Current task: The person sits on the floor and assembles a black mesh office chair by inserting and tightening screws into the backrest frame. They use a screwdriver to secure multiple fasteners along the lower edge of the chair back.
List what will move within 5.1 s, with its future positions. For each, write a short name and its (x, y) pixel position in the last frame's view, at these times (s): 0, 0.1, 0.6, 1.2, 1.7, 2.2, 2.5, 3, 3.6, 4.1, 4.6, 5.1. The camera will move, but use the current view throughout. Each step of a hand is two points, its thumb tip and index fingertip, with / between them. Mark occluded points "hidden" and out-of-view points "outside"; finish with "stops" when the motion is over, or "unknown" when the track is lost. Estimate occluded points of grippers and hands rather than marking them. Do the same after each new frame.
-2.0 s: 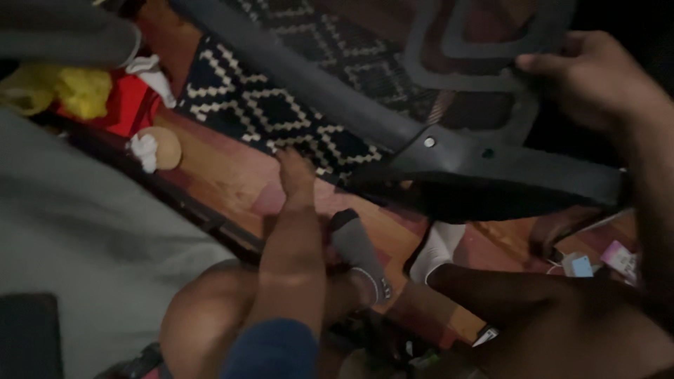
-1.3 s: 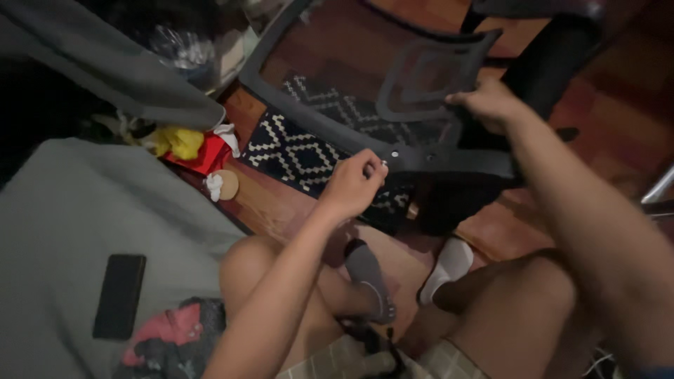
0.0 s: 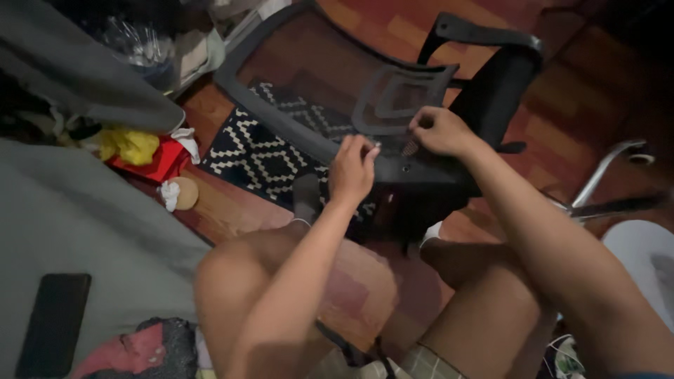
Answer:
silver screw: (377, 145) (392, 134) (411, 133) (416, 136) (412, 148) (409, 161) (407, 170) (407, 170) (409, 168) (412, 169) hidden hidden
left hand: (377, 147)/(372, 147) (387, 140)/(381, 140) (393, 135)/(378, 134) (361, 163)/(360, 168) (357, 165)/(356, 161) (356, 165)/(349, 160) (357, 165)/(354, 162) (357, 164)/(353, 161) (357, 164)/(357, 163) (360, 164)/(356, 157) (361, 165)/(361, 159) (340, 149)/(345, 168)
right hand: (414, 128)/(416, 126) (406, 133)/(407, 137) (415, 123)/(419, 135) (418, 128)/(421, 139) (419, 127)/(426, 127) (411, 170)/(404, 161) (412, 172)/(402, 163) (414, 172)/(401, 164) (412, 173)/(402, 163) (414, 173)/(411, 162) (372, 177)/(369, 161) (367, 180)/(368, 159)

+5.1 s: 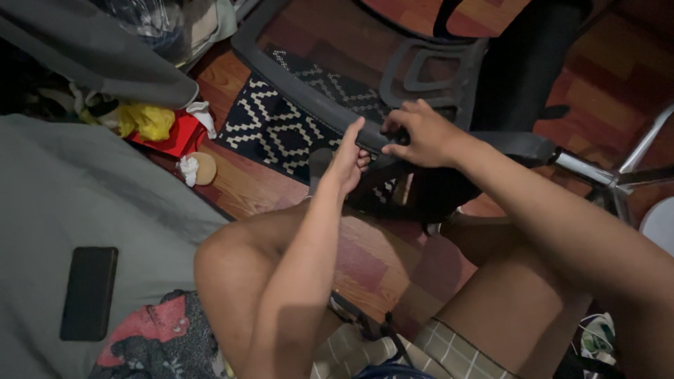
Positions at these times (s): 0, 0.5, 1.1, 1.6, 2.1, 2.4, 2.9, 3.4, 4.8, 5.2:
left hand: (360, 121)/(364, 142) (350, 111)/(371, 139) (354, 116)/(383, 133) (373, 129)/(385, 144) (380, 134)/(384, 144) (383, 136)/(386, 136) (385, 136)/(390, 138) (387, 143)/(394, 146) (394, 155)/(396, 154) (393, 155)/(396, 154)
right hand: (388, 154)/(389, 132) (386, 159)/(381, 130) (362, 170)/(358, 159) (369, 180)/(372, 176) (375, 165)/(379, 155) (456, 84)/(455, 83) (452, 88)/(478, 74) (454, 94)/(483, 94) (415, 134)/(413, 130) (417, 136)/(410, 132)

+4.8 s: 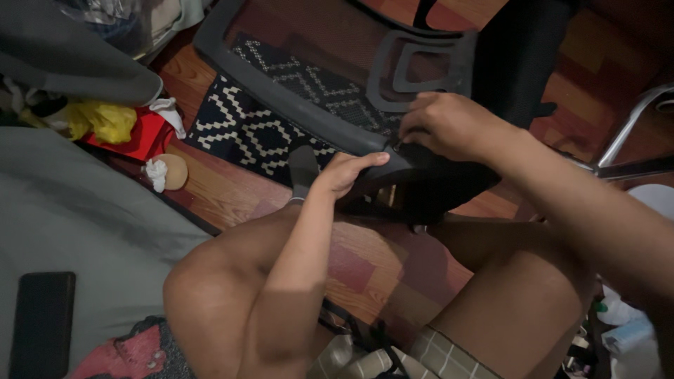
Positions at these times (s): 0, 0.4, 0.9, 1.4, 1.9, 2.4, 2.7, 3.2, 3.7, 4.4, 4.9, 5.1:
metal hex key: (398, 144) (399, 144) (399, 143) (400, 142) hidden hidden hidden (400, 140) hidden hidden hidden (417, 103)
left hand: (383, 158)/(385, 156) (382, 158)/(384, 156) (382, 158)/(385, 151) (382, 157)/(384, 149) (381, 157)/(383, 147) (381, 158)/(383, 145) (383, 159)/(384, 146) (382, 159)/(384, 148) (383, 161)/(384, 142) (383, 156)/(384, 140) (380, 142)/(384, 139) (381, 144)/(383, 143)
right hand: (408, 139)/(406, 134) (410, 141)/(402, 137) (407, 142)/(400, 138) (416, 141)/(397, 126) (418, 147)/(406, 131) (415, 145)/(410, 134) (418, 150)/(400, 142) (420, 141)/(400, 133) (415, 149)/(412, 132) (409, 146)/(415, 130) (427, 133)/(406, 128) (437, 91)/(434, 91)

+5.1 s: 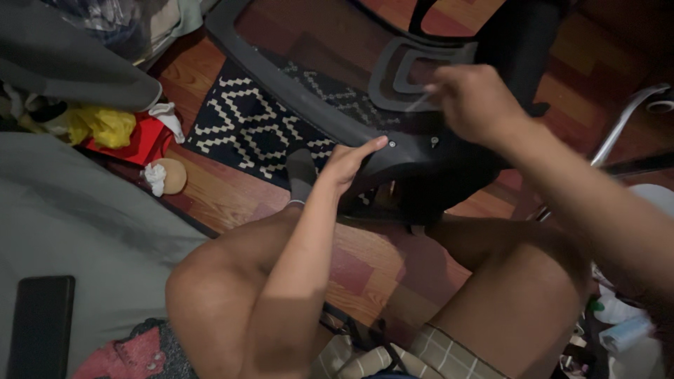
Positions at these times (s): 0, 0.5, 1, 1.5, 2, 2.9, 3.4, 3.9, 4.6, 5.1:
black mesh office chair: (419, 80) (426, 79) (431, 78) (429, 85) (422, 93) (424, 93) (420, 91) stops
silver screw: (434, 141) (434, 141) (434, 141) (434, 141) (434, 141) (429, 157) hidden hidden hidden hidden
metal hex key: (418, 102) (447, 97) (453, 100) (459, 90) hidden hidden hidden hidden hidden hidden
left hand: (383, 142)/(384, 142) (384, 146)/(387, 144) (389, 140)/(389, 142) (388, 139)/(383, 148) (385, 169)/(379, 161) (430, 165)/(424, 160) (409, 139)/(406, 138) (422, 175)/(406, 157) (428, 186)/(420, 145) (435, 187)/(421, 144)
right hand: (437, 90)/(435, 90) (463, 78)/(461, 92) (471, 79)/(464, 84) (471, 75)/(464, 78) (440, 115)/(462, 109) (443, 121)/(461, 110) (445, 118)/(462, 107) (439, 127)/(459, 104) (437, 129)/(464, 106) (433, 107)/(452, 101)

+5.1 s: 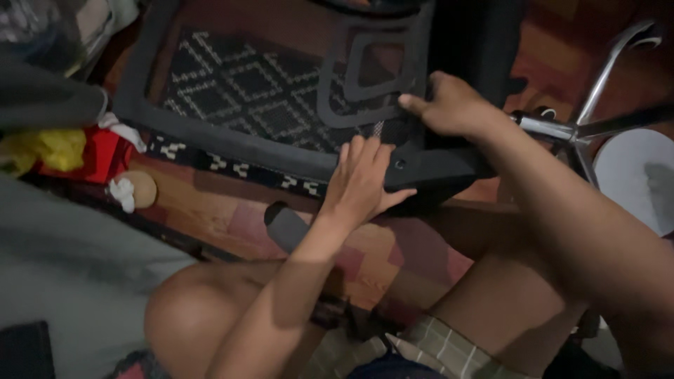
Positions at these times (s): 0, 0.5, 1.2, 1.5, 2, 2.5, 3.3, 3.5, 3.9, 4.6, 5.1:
silver screw: hidden hidden hidden hidden hidden (385, 158) (399, 165) (396, 160) (396, 162) (395, 164) hidden
left hand: (410, 194)/(391, 148) (407, 193)/(388, 155) (407, 195)/(386, 154) (406, 194)/(386, 155) (406, 194)/(385, 152) (388, 161)/(389, 148) (401, 171)/(406, 156) (400, 166)/(396, 147) (405, 167)/(400, 159) (400, 168)/(395, 160) (401, 166)/(389, 155)
right hand: (402, 101)/(423, 90) (410, 109)/(427, 99) (408, 116)/(432, 102) (410, 117)/(432, 103) (409, 118)/(433, 104) (410, 117)/(428, 103) (410, 116)/(434, 99) (411, 117)/(431, 98) (409, 116)/(434, 99) stops

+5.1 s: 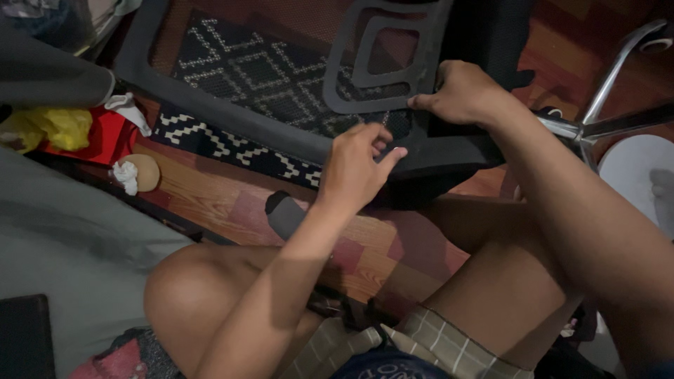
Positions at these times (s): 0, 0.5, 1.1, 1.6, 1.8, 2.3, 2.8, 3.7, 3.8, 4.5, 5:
left hand: (402, 151)/(391, 140) (398, 155)/(404, 147) (408, 181)/(393, 133) (408, 175)/(394, 137) (408, 175)/(393, 133) (394, 154)/(389, 147) (395, 155)/(385, 144) (396, 152)/(390, 149) (397, 151)/(395, 149) (399, 158)/(390, 153) (398, 148)/(393, 137)

